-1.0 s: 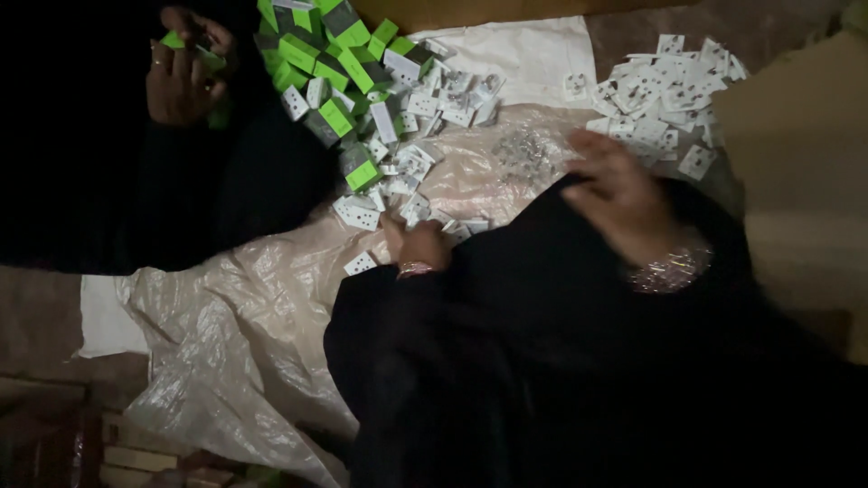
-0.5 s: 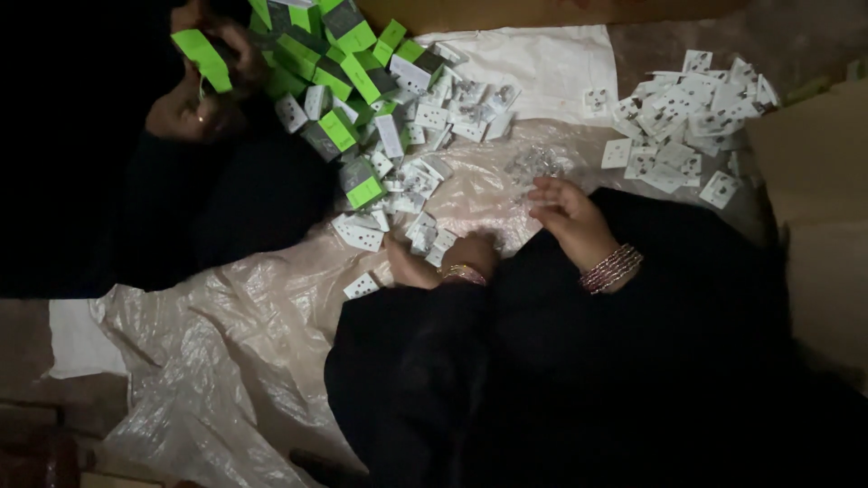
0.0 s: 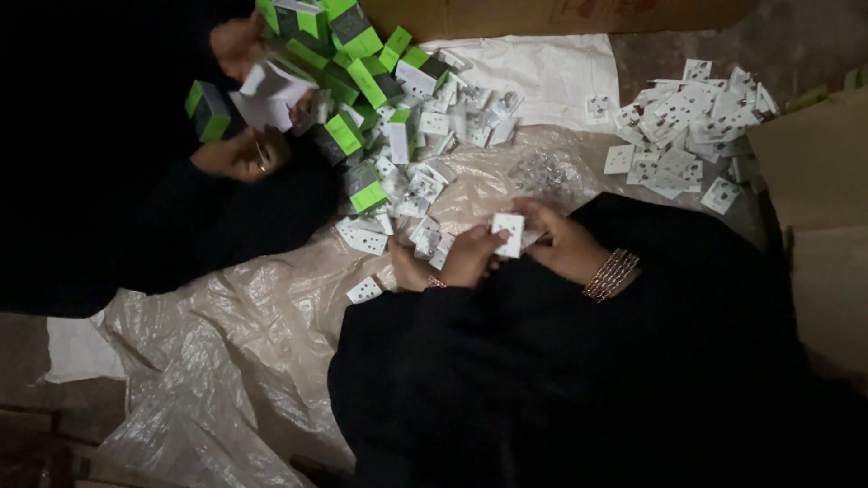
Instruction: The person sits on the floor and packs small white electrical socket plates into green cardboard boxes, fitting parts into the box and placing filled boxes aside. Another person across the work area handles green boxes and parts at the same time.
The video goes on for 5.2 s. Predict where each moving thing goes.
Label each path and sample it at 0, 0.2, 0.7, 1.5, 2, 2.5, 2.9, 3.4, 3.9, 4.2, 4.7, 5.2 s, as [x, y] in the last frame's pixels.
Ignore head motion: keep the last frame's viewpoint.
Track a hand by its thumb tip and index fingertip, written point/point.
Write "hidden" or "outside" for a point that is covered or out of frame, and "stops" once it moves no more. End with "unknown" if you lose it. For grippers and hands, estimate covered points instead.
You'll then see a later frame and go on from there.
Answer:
white socket plate: [507, 235] [516, 237] [530, 224] [548, 228] [547, 238] [546, 235] [552, 244] [554, 227] [550, 241] [549, 248] [538, 235] [541, 245]
left hand: [513, 220]/[516, 233] [510, 222]/[518, 249] [524, 229]/[524, 237] [505, 233]/[505, 225] [559, 262]/[508, 239] [560, 258]/[526, 264] [558, 270]/[536, 272] [550, 249]/[533, 285] [562, 274]/[518, 248] [566, 270]/[519, 248] [553, 254]/[527, 263] [553, 259]/[522, 259]
right hand: [527, 251]/[515, 203] [516, 258]/[500, 213] [522, 249]/[519, 208] [545, 204]/[534, 202] [535, 214]/[533, 215] [535, 214]/[536, 215] [535, 208]/[525, 233] [543, 214]/[538, 214] [543, 206]/[534, 226] [531, 215]/[533, 236] [533, 208]/[520, 217] [540, 213]/[530, 240]

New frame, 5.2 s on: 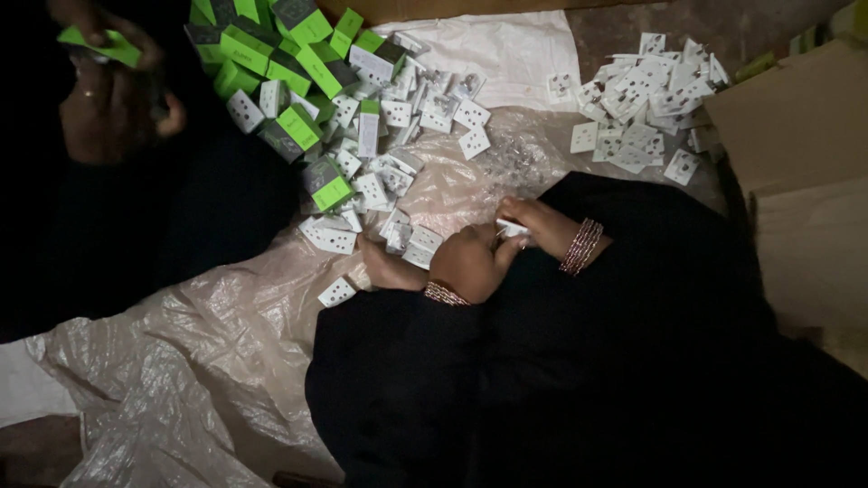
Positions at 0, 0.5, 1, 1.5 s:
white socket plate: [511, 229] [510, 233] [525, 203] [512, 223]
left hand: [525, 243]/[494, 245] [511, 234]/[509, 253] [549, 265]/[522, 267] [510, 229]/[505, 216]
right hand: [509, 197]/[501, 225] [495, 227]/[496, 242] [531, 165]/[512, 199] [503, 191]/[492, 207]

